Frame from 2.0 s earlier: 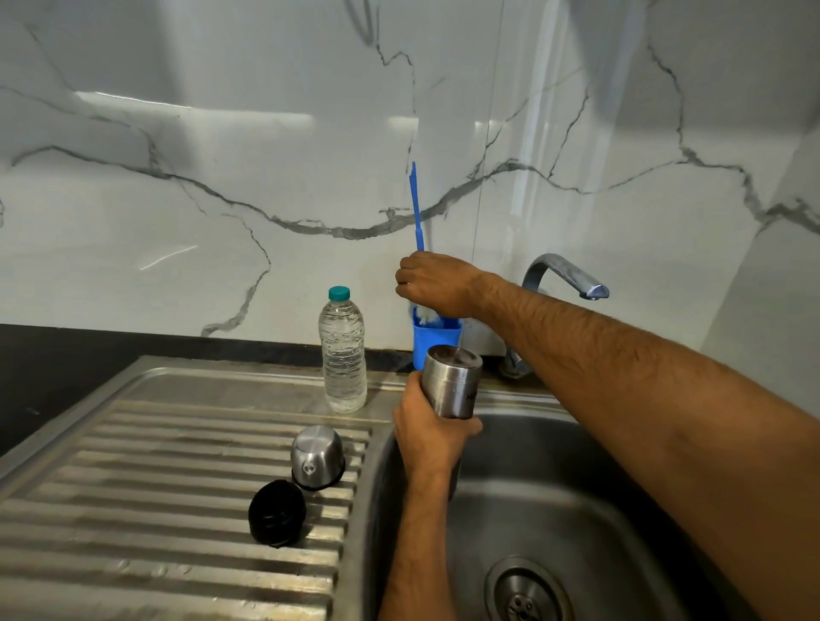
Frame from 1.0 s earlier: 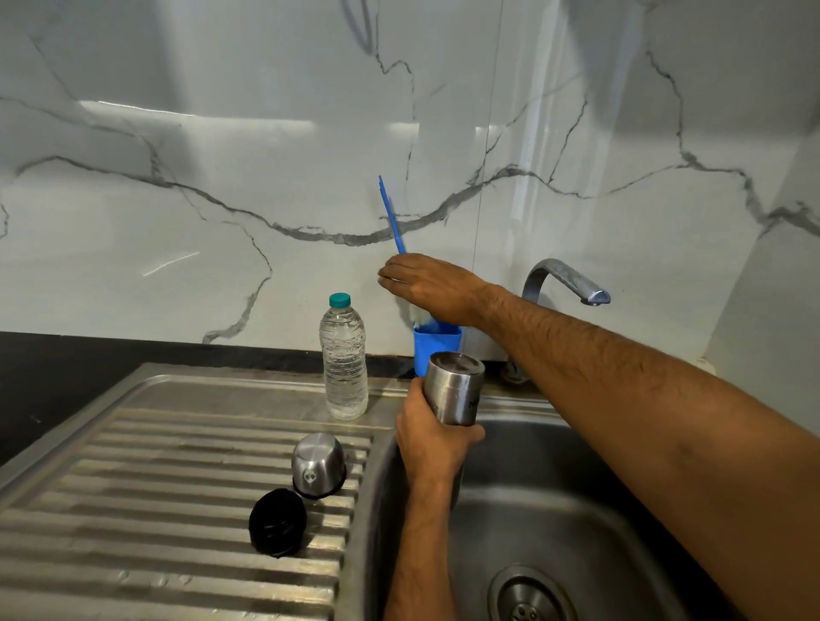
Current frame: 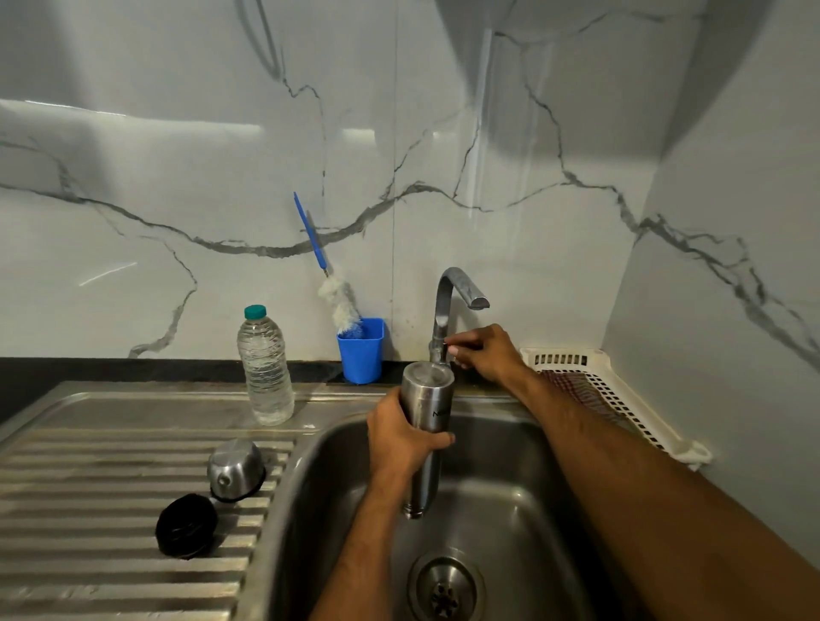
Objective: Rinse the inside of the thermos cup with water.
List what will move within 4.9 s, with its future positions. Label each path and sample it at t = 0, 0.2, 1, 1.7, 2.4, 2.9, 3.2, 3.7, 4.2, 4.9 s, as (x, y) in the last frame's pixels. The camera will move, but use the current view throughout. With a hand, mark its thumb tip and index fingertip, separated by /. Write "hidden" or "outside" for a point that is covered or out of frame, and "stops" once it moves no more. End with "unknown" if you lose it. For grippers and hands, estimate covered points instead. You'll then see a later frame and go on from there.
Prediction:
stainless steel thermos body: (424, 438) (437, 437) (447, 446) (462, 448) (457, 444) (458, 445) (456, 442) (439, 415) (430, 409) (424, 420)
left hand: (453, 439)/(416, 394) (465, 437)/(425, 393) (471, 448)/(438, 405) (475, 426)/(442, 389) (476, 425)/(435, 391) (471, 411)/(435, 386) (485, 418)/(442, 389) (454, 406)/(406, 388) (421, 390)/(391, 388) (376, 405)/(372, 410)
right hand: (454, 353)/(449, 343) (447, 351)/(441, 351) (457, 347)/(451, 345) (467, 407)/(460, 395) (441, 460)/(455, 386) (440, 453)/(451, 400) (435, 450)/(446, 400) (436, 456)/(452, 404) (453, 459)/(466, 406) (461, 440)/(471, 407)

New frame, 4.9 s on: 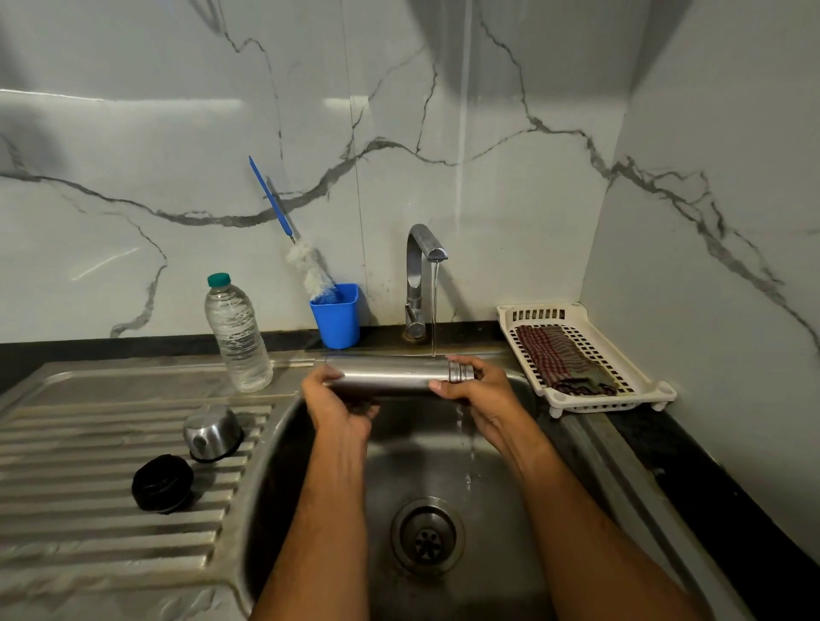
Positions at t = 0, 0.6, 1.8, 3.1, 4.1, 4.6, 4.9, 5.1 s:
stainless steel thermos body: (395, 376) (400, 383) (438, 395) (434, 382) (436, 414) (433, 409) (428, 394) (425, 390)
left hand: (345, 363)/(346, 370) (358, 394)/(363, 404) (448, 416)/(435, 388) (394, 406)/(389, 395) (394, 406)/(391, 401) (396, 407)/(388, 405) (400, 412)/(404, 451) (397, 408)/(414, 462)
right hand: (430, 392)/(442, 361) (424, 381)/(447, 337) (411, 387)/(434, 361) (412, 380)/(438, 354) (409, 403)/(434, 376) (406, 401)/(430, 373) (405, 385)/(431, 360) (399, 390)/(424, 360)

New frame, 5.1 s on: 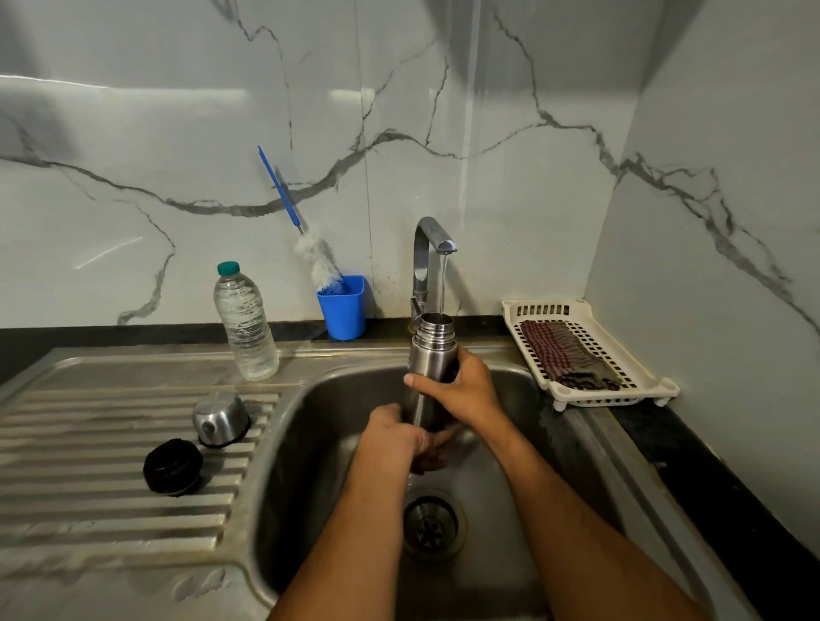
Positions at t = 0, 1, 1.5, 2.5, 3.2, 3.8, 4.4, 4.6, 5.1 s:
stainless steel thermos body: (430, 382) (409, 378) (438, 393) (438, 397) (425, 394) (442, 390) (395, 367) (345, 356) (135, 357)
left hand: (402, 399)/(418, 453) (431, 357)/(387, 344) (463, 385)/(427, 349) (461, 392)/(423, 355) (449, 382)/(408, 337) (445, 394)/(424, 366) (394, 409)/(377, 343) (346, 405)/(329, 338) (147, 406)/(126, 335)
right hand: (406, 381)/(430, 352) (446, 441)/(443, 429) (471, 369)/(466, 363) (423, 299)/(421, 295) (436, 421)/(425, 372) (436, 394)/(446, 375) (384, 363)/(402, 349) (330, 353)/(357, 335) (102, 358)/(152, 337)

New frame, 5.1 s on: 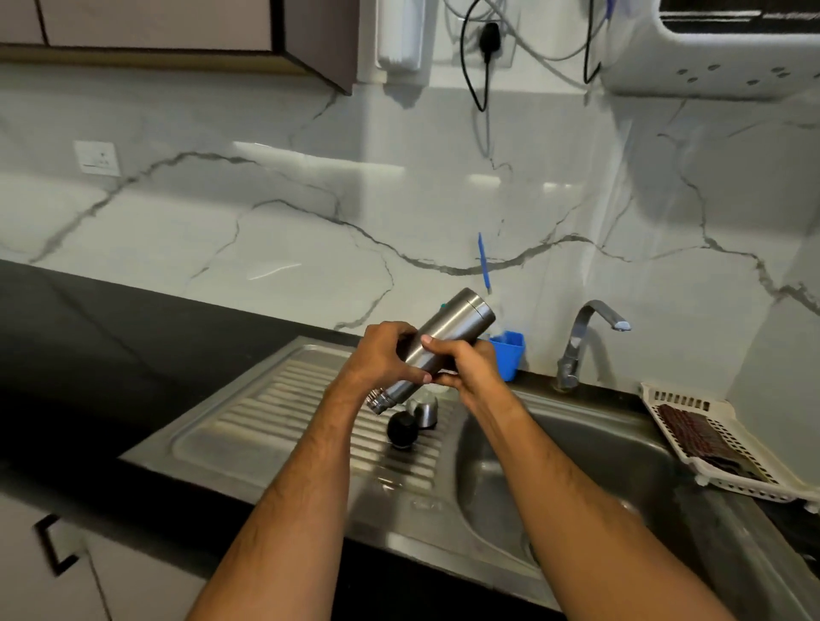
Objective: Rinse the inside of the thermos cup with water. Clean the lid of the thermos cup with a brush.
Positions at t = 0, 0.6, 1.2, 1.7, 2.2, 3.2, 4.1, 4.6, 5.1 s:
stainless steel thermos body: (430, 350) (341, 346) (332, 353) stops
black thermos lid: (402, 429) (402, 429) (402, 429) (402, 429) (402, 429) (419, 413) (535, 408) (501, 386) (503, 388)
left hand: (431, 380)/(417, 336) (349, 377)/(336, 350) (340, 381)/(327, 354) (337, 383)/(324, 351) (327, 404)/(308, 385) (432, 436)/(422, 403) (547, 430)/(541, 396) (520, 399)/(502, 373) (523, 395)/(498, 370)
right hand: (423, 345)/(434, 341) (320, 353)/(346, 329) (311, 360)/(341, 332) (314, 363)/(343, 335) (357, 380)/(373, 364) (422, 430)/(431, 406) (547, 404)/(547, 396) (523, 343)/(523, 346) (482, 325)/(499, 322)

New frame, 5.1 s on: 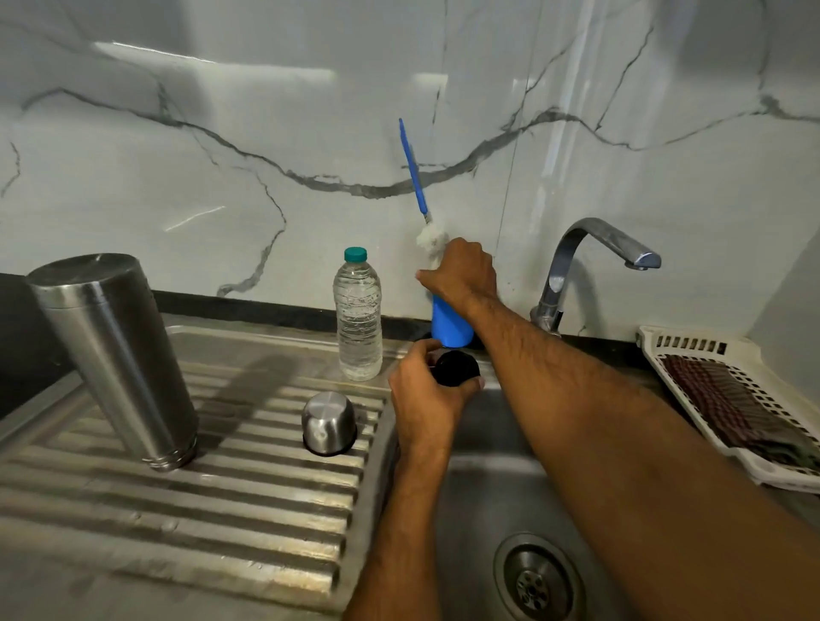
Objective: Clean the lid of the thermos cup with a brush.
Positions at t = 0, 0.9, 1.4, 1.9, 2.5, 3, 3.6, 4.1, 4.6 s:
black thermos lid: (454, 369) (450, 369) (459, 386) (465, 387) (473, 383) (477, 371) (479, 376) (478, 363) (462, 383)
blue and white bottle brush: (428, 219) (560, 204) (626, 445) (612, 449) (630, 445) (632, 438) (622, 434) (618, 457) (603, 445)
left hand: (483, 379)/(444, 344) (453, 351)/(453, 368) (448, 365)/(460, 382) (470, 378)/(470, 371) (481, 397)/(470, 371) (475, 391)/(467, 351) (494, 395)/(479, 361) (495, 374)/(480, 373) (490, 391)/(475, 368)
right hand: (419, 273)/(444, 264) (492, 259)/(512, 259) (526, 389)/(540, 402) (529, 398)/(534, 414) (539, 392)/(546, 410) (543, 377)/(544, 390) (541, 381)/(543, 373) (535, 386)/(537, 378) (523, 385)/(524, 374)

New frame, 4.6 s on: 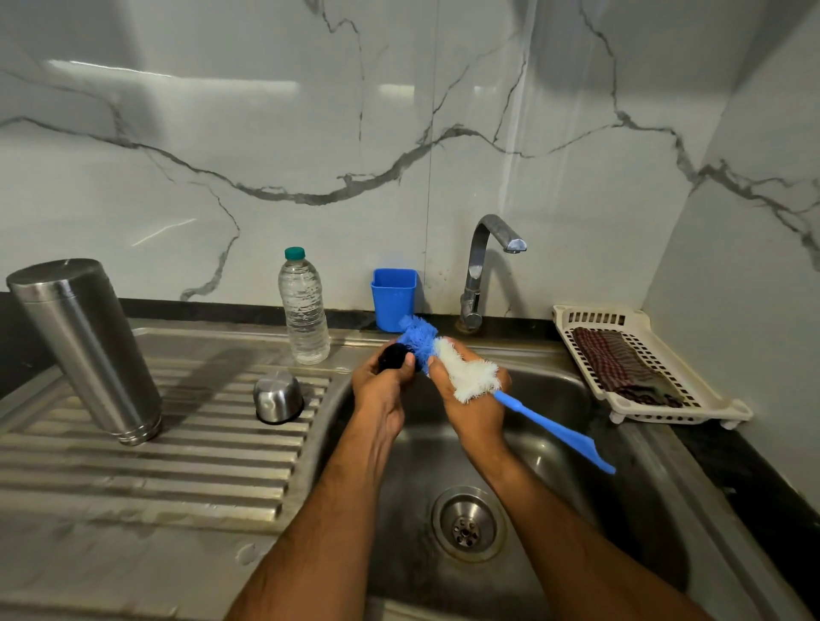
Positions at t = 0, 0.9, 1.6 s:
black thermos lid: (395, 359) (407, 345) (398, 347)
left hand: (416, 362)/(404, 345) (404, 363)/(396, 330) (416, 357)/(404, 335)

